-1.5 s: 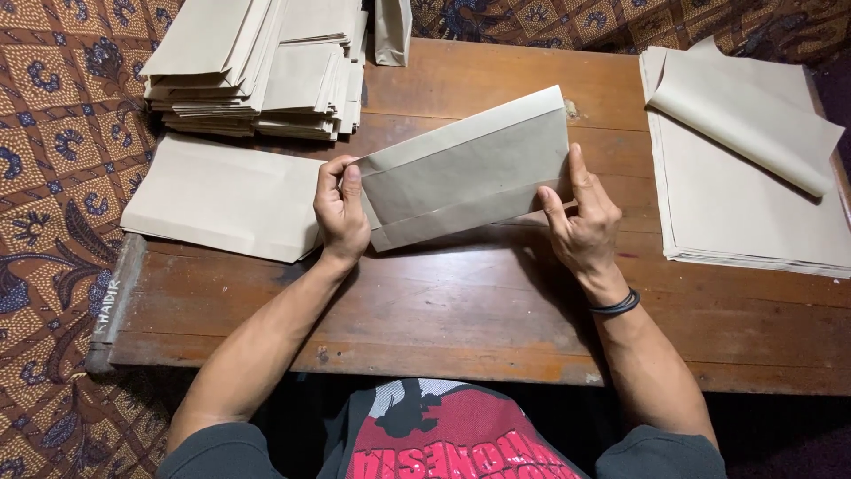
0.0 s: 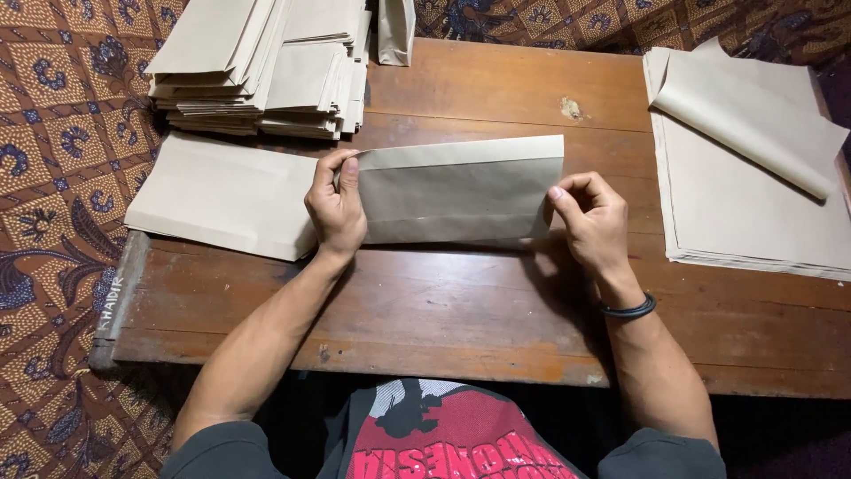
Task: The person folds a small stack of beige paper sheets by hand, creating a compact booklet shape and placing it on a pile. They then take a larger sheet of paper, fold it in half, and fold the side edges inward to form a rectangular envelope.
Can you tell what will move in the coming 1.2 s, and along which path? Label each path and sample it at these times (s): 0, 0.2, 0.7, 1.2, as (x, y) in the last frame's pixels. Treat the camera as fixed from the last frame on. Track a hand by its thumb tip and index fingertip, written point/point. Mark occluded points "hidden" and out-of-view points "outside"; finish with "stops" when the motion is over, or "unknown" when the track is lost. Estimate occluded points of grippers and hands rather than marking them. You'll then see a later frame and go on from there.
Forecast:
folded beige paper bag: (457, 189) (456, 189) (464, 206) (469, 173)
right hand: (545, 188)/(549, 188) (544, 192)/(548, 188) (553, 190)/(547, 192) (566, 212)/(561, 202)

